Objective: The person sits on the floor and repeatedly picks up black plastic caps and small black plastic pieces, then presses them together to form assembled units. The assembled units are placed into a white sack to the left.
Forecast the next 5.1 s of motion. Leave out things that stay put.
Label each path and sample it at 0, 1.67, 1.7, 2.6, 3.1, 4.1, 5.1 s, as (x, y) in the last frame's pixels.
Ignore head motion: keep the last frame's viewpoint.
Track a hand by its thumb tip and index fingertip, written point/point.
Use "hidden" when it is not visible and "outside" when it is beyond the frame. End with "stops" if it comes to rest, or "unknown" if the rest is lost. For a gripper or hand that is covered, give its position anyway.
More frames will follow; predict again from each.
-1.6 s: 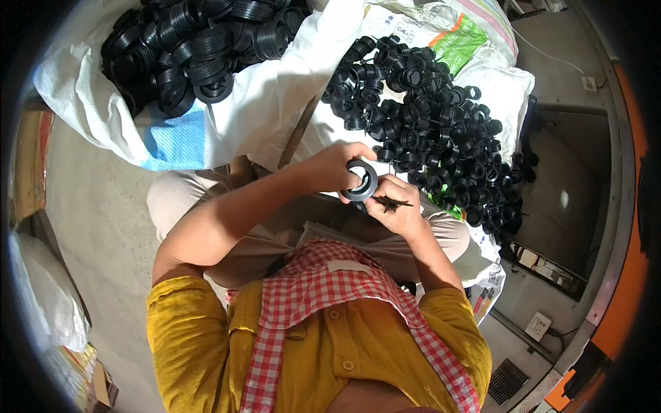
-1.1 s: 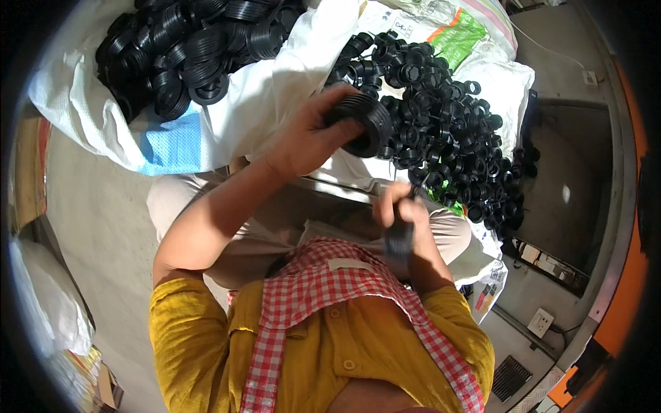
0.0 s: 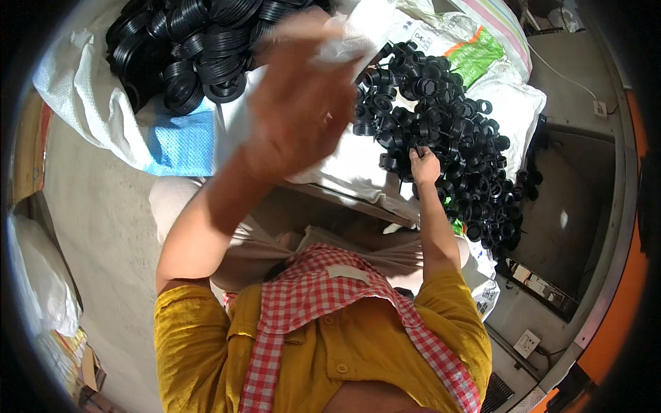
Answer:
bunch of thin black plastic sprues: hidden (409, 166) (408, 164) (396, 173) (407, 189) (416, 148) (409, 201)
black threaded plastic ring: hidden hidden hidden (380, 164) (371, 168) (389, 110) hidden
left hand: (349, 92)/(364, 59) (376, 184)/(391, 159) (373, 186)/(393, 158) (377, 179)/(391, 139) (378, 170)/(379, 166) (379, 161)/(405, 135) (385, 172)/(379, 153)
right hand: (412, 151)/(418, 152) (391, 155)/(396, 140) (390, 154)/(397, 134) (377, 172)/(382, 146) (386, 184)/(390, 173) (406, 143)/(409, 134) (385, 188)/(393, 172)

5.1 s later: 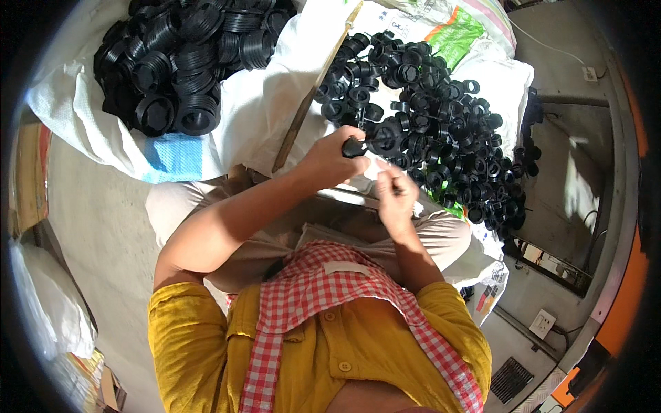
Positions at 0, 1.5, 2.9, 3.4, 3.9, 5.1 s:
bunch of thin black plastic sprues: (397, 188) (398, 166) (392, 185) (384, 198) (395, 188) hidden
black threaded plastic ring: (354, 148) (354, 172) hidden hidden hidden hidden
black plastic cap: hidden hidden hidden (368, 173) (396, 221) (240, 43)
left hand: (367, 161)/(361, 143) (358, 172)/(368, 152) (357, 197)/(367, 176) (353, 206)/(380, 150) (362, 189)/(364, 182) (326, 98)/(335, 70)
right hand: (371, 178)/(377, 160) (373, 151)/(374, 151) (371, 185)/(393, 145) (367, 203)/(365, 177) (379, 210)/(381, 205) (364, 147)/(376, 145)

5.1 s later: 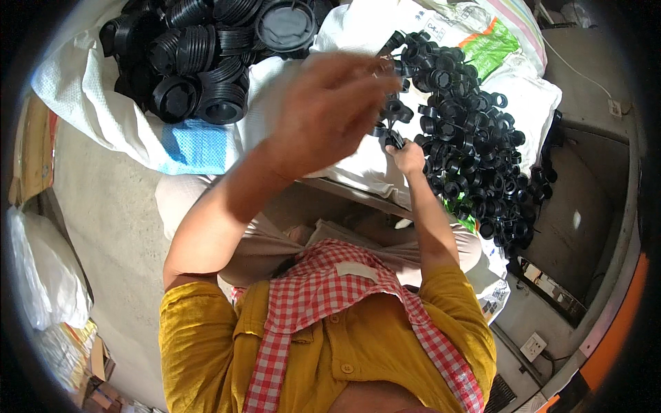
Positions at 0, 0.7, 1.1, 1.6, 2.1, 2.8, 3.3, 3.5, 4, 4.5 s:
bunch of thin black plastic sprues: hidden (418, 190) (410, 199) (422, 222) (427, 173) hidden hidden hidden (393, 160) (404, 216)
black threaded plastic ring: (391, 140) (384, 153) (379, 172) (398, 226) (390, 185) hidden hidden hidden hidden hidden
black plastic cap: hidden (389, 188) (399, 218) (414, 262) hidden hidden hidden hidden hidden hidden
black threaded plastic ring: hidden hidden (358, 119) (358, 119) (358, 119) (356, 117) (363, 125) (366, 130) (378, 146) (372, 195)
left hand: (373, 101)/(389, 74) (390, 157)/(385, 151) (389, 175)/(393, 161) (398, 213)/(406, 208) (390, 188)/(401, 163) (256, 30)/outside (372, 110)/(387, 87) (381, 161)/(390, 150) (379, 150)/(380, 119) (385, 196)/(385, 183)
right hand: (388, 148)/(400, 146) (401, 188)/(401, 180) (386, 196)/(400, 193) (413, 252)/(400, 240) (409, 156)/(411, 164) (360, 127)/(370, 122) (357, 132)/(365, 131) (366, 152)/(371, 142) (378, 161)/(382, 157) (392, 201)/(397, 198)

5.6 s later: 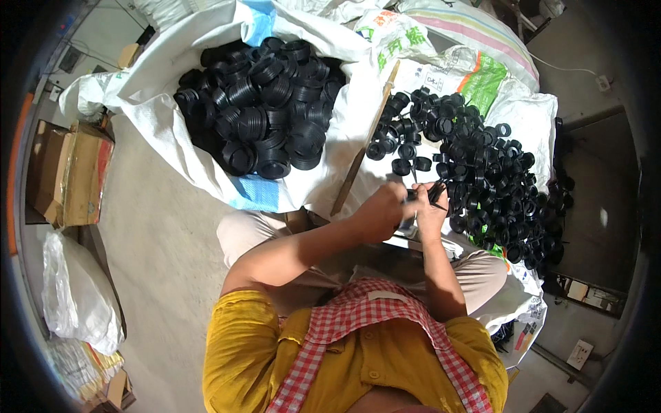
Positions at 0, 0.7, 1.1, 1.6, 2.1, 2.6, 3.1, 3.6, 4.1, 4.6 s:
bunch of thin black plastic sprues: (436, 196) (529, 322) (505, 324) hidden hidden hidden hidden hidden hidden hidden
left hand: (399, 218)/(419, 204) (278, 101)/(287, 84) (231, 81)/(235, 66) (369, 159)/(379, 134) (369, 227)/(380, 208) (368, 234)/(381, 210) (369, 237)/(385, 212) (398, 224)/(390, 205) (365, 227)/(380, 205) (372, 224)/(385, 208)
right hand: (420, 187)/(423, 189) (524, 318)/(532, 319) (493, 325)/(511, 323) (530, 261)/(532, 251) (396, 126)/(403, 109) (364, 147)/(370, 131) (429, 98)/(434, 93) (427, 102)/(442, 94) (401, 177)/(399, 160) (405, 124)/(402, 108)

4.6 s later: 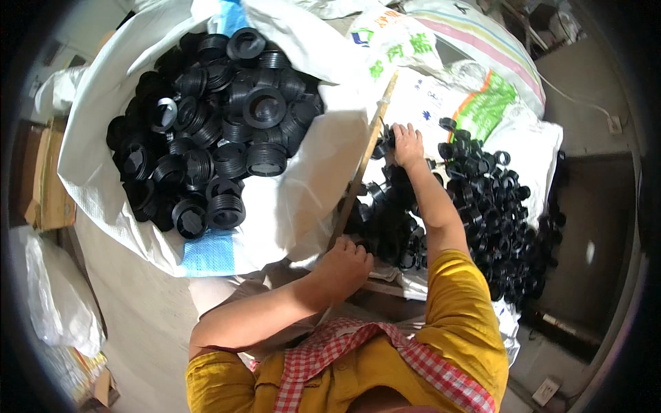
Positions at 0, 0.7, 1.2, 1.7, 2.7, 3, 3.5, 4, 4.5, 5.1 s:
black threaded plastic ring: hidden (395, 236) (373, 298) (388, 276) hidden hidden hidden hidden hidden hidden
black threaded plastic ring: hidden hidden hidden hidden hidden (398, 205) (372, 304) (387, 288) (399, 266) hidden
black plastic cap: hidden hidden hidden hidden hidden (427, 209) (419, 257) (404, 316) hidden hidden
bunch of thin black plastic sprues: hidden hidden (399, 300) (433, 271) hidden hidden (405, 314) (446, 303) (421, 241) hidden
left hand: (351, 271)/(365, 253) (379, 263)/(383, 223) (371, 301)/(381, 291) (394, 293)/(407, 258) (383, 250)/(400, 225) (393, 241)/(376, 202) (381, 319)/(380, 299) (395, 295)/(405, 271) (381, 272)/(397, 261) (365, 215)/(379, 194)
right hand: (397, 144)/(396, 125) (403, 253)/(411, 251) (383, 311)/(387, 312) (421, 249)/(419, 235) (406, 161)/(407, 156) (427, 223)/(432, 218) (388, 313)/(391, 311) (432, 303)/(423, 297) (416, 238)/(416, 229) (406, 196)/(419, 195)

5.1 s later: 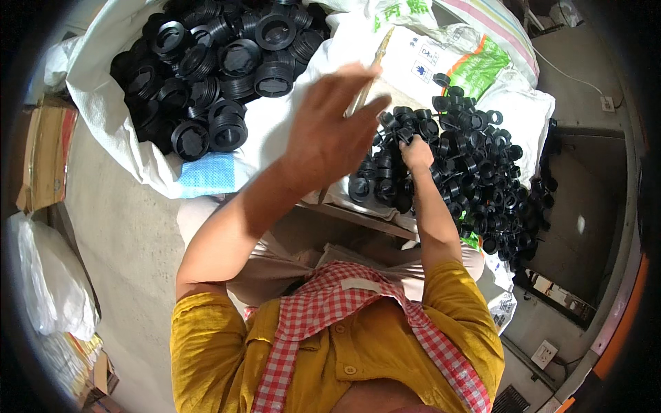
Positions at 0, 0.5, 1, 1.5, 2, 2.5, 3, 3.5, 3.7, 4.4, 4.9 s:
black threaded plastic ring: hidden (385, 161) (372, 230) (393, 204) (390, 146) hidden hidden hidden hidden hidden hidden
black plastic cap: hidden hidden (397, 248) (420, 286) hidden hidden hidden hidden hidden hidden hidden
black threaded plastic ring: hidden hidden hidden hidden hidden (382, 148) (371, 208) (389, 240) (397, 257) (378, 137) hidden
black plastic cap: hidden hidden hidden hidden hidden hidden (395, 236) (393, 242) (418, 288) hidden hidden
bunch of thin black plastic sprues: hidden hidden (407, 238) (436, 250) (430, 167) (399, 161) (408, 226) (405, 233) (424, 255) (421, 154) hidden
left hand: (369, 122)/(383, 97) (389, 176)/(397, 140) (379, 241)/(387, 217) (390, 213)/(401, 206) (377, 172)/(408, 151) (388, 156)/(378, 133) (374, 211)/(385, 195) (379, 218)/(388, 210) (386, 248)/(395, 241) (370, 165)/(380, 145) (332, 84)/(350, 47)
right hand: (400, 141)/(413, 142) (449, 183)/(445, 189) (389, 243)/(394, 228) (433, 260)/(426, 259) (416, 159)/(420, 149) (384, 158)/(392, 152) (394, 222)/(406, 207) (385, 234)/(389, 227) (423, 272)/(412, 272) (407, 149)/(409, 136) (366, 139)/(365, 128)

